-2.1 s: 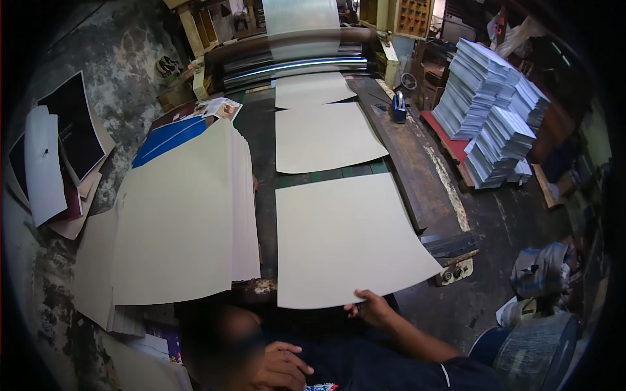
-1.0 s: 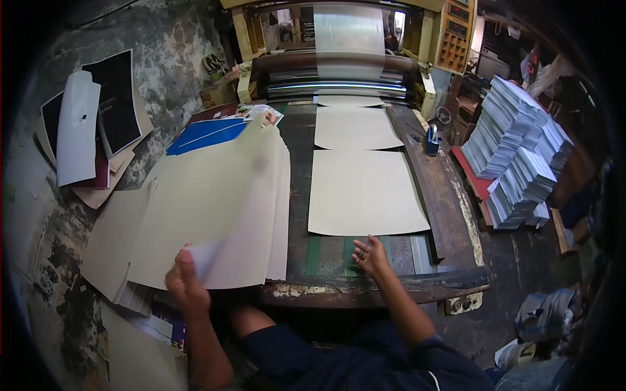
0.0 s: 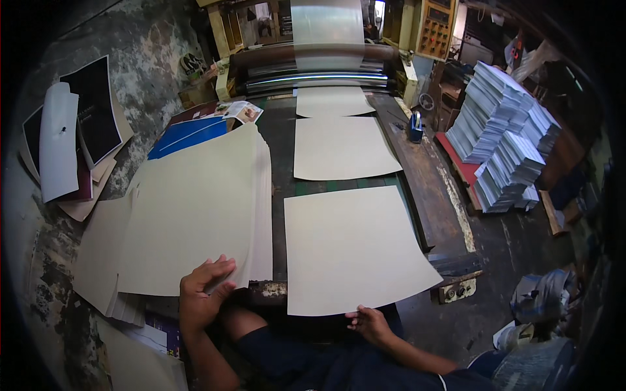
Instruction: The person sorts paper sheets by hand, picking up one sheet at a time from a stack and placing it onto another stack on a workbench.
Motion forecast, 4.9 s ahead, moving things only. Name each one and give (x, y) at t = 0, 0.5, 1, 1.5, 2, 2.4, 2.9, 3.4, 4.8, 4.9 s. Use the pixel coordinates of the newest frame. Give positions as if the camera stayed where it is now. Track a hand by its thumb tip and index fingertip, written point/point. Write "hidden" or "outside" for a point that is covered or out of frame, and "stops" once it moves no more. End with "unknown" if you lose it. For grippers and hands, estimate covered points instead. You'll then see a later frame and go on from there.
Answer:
cream paper sheet: (352, 250) (355, 209) (365, 150) stops
cream paper sheet: (191, 213) (190, 212) (293, 206) (357, 262) (368, 236) (330, 103) stops
cream paper sheet: hidden hidden (156, 230) (156, 230) (208, 204) (207, 199) (253, 200) (343, 240) (340, 132) (340, 132)
cream paper sheet: hidden hidden hidden hidden hidden hidden hidden (199, 212) (295, 209) (320, 226)
left hand: (241, 285)/(232, 266) (218, 268)/(223, 264) (284, 320)/(281, 310) (256, 302)/(241, 268) (218, 267)/(220, 254) (222, 268)/(221, 262) (248, 292)/(250, 284) (280, 326)/(265, 289) (270, 307)/(273, 310) (294, 324)/(288, 324)
right hand: (362, 304)/(358, 310) (358, 253)/(352, 257) (377, 252)/(351, 241) (363, 305)/(354, 310) (363, 284)/(352, 289) (360, 271)/(350, 270) (361, 354)/(339, 304) (366, 297)/(358, 296) (384, 263)/(359, 251) (384, 269)/(363, 259)

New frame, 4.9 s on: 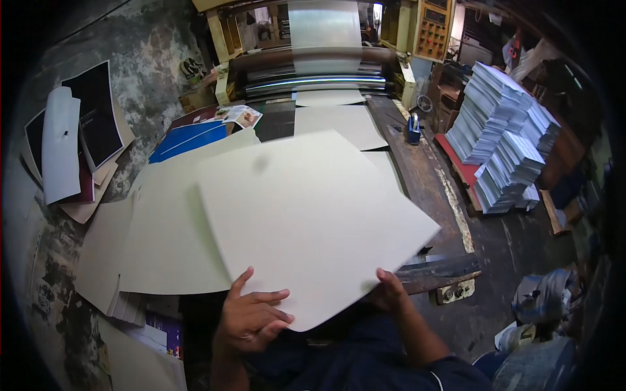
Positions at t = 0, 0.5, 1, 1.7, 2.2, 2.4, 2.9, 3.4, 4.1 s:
cream paper sheet: (313, 225) (359, 266) (356, 250) (352, 104) stops
cream paper sheet: (166, 225) (166, 225) (203, 215) (185, 234) (340, 261) (345, 272) (364, 272) (377, 223) (361, 153)
cream paper sheet: hidden hidden hidden (137, 253) (137, 253) (202, 222) (208, 224) (213, 205) (221, 197)
left hand: (289, 322)/(284, 322) (245, 292)/(231, 266) (218, 263)/(220, 252) (252, 299)/(256, 295) (248, 279)/(222, 257) (219, 257)/(207, 243) (229, 277)/(210, 248) (200, 264)/(204, 268) (210, 271)/(217, 265)
right hand: (381, 270)/(361, 260) (366, 311)/(359, 315) (368, 297)/(356, 304) (375, 261)/(361, 260) (367, 296)/(361, 301) (365, 310)/(358, 316) (363, 312)/(352, 319) (366, 271)/(352, 277) (362, 243)/(354, 244)

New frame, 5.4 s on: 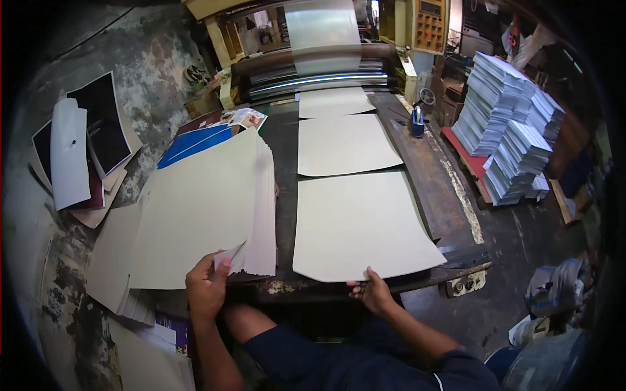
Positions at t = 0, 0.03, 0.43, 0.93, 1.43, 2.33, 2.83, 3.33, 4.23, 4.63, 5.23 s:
cream paper sheet: (360, 225) (361, 223) (304, 112) stops
cream paper sheet: (198, 210) (199, 210) (201, 209) (191, 205) (356, 202) (359, 210) (315, 105) stops
cream paper sheet: hidden hidden hidden (241, 195) (241, 195) (197, 210) (216, 209) (349, 231) (353, 218) (321, 107) (321, 107)
cream paper sheet: hidden hidden hidden hidden hidden hidden hidden (194, 213) (193, 213) (226, 213) (358, 253)
left hand: (225, 259)/(224, 256) (226, 259)/(225, 258) (206, 256)/(215, 270) (182, 260)/(193, 253) (285, 310)/(271, 282) (224, 260)/(225, 265) (247, 288)/(251, 280) (260, 295)/(246, 262) (191, 254)/(204, 255) (231, 280)/(242, 285) (238, 276)/(233, 259)
right hand: (369, 271)/(355, 278) (370, 266)/(356, 272) (328, 320)/(327, 321) (336, 333)/(342, 333) (359, 267)/(350, 273) (362, 253)/(352, 259) (365, 231)/(352, 235) (371, 278)/(365, 284) (364, 254)/(353, 261) (366, 246)/(351, 247) (372, 294)/(365, 299)

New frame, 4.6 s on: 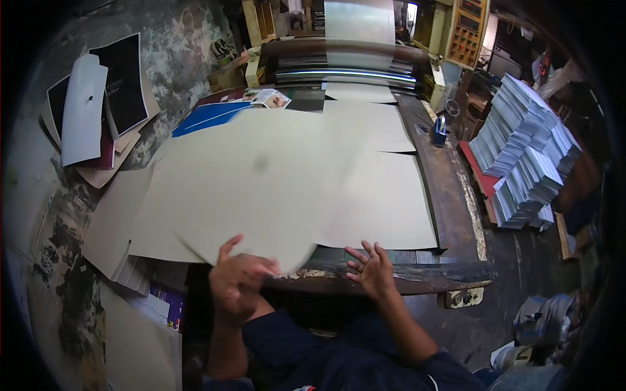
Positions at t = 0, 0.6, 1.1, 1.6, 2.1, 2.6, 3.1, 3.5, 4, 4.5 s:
cream paper sheet: (264, 186) (374, 249) (376, 257) (376, 217) (382, 153) stops
cream paper sheet: hidden (212, 186) (220, 182) (216, 181) (311, 183) (368, 247) (373, 254) (373, 223) (412, 225) (412, 225)
cream paper sheet: hidden hidden hidden hidden (174, 200) (174, 200) (233, 176) (223, 180) (317, 192) (374, 252)
left hand: (247, 260)/(256, 266) (253, 256)/(250, 237) (246, 250)/(243, 240) (229, 244)/(230, 247) (271, 286)/(269, 288) (262, 269)/(253, 236) (241, 245)/(243, 235) (216, 228)/(228, 232) (275, 286)/(279, 288) (249, 255)/(251, 238)
right hand: (379, 244)/(363, 242) (376, 292)/(368, 297) (369, 308)/(355, 314) (373, 261)/(359, 267) (390, 256)/(370, 243) (373, 292)/(364, 295) (370, 305)/(357, 311) (376, 268)/(361, 274) (398, 265)/(374, 253) (376, 301)/(368, 307)

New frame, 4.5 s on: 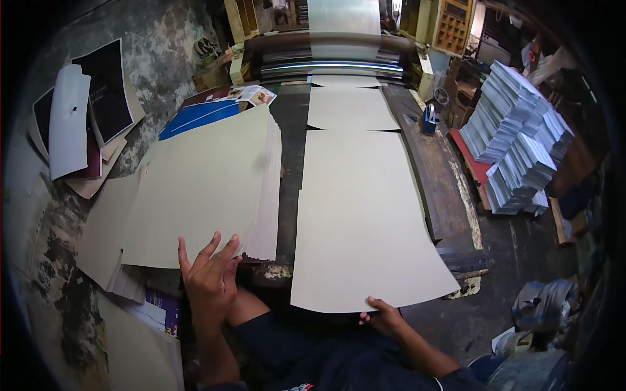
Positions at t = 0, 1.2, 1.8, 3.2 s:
cream paper sheet: (364, 249) (378, 144) stops
cream paper sheet: (199, 189) (199, 183) (355, 229) (367, 210)
left hand: (238, 260)/(239, 242) (181, 249)/(195, 239) (271, 289)/(264, 270) (206, 263)/(214, 251)
right hand: (371, 297)/(364, 303) (379, 273)/(376, 266) (384, 278)/(373, 277) (366, 259)/(356, 262)

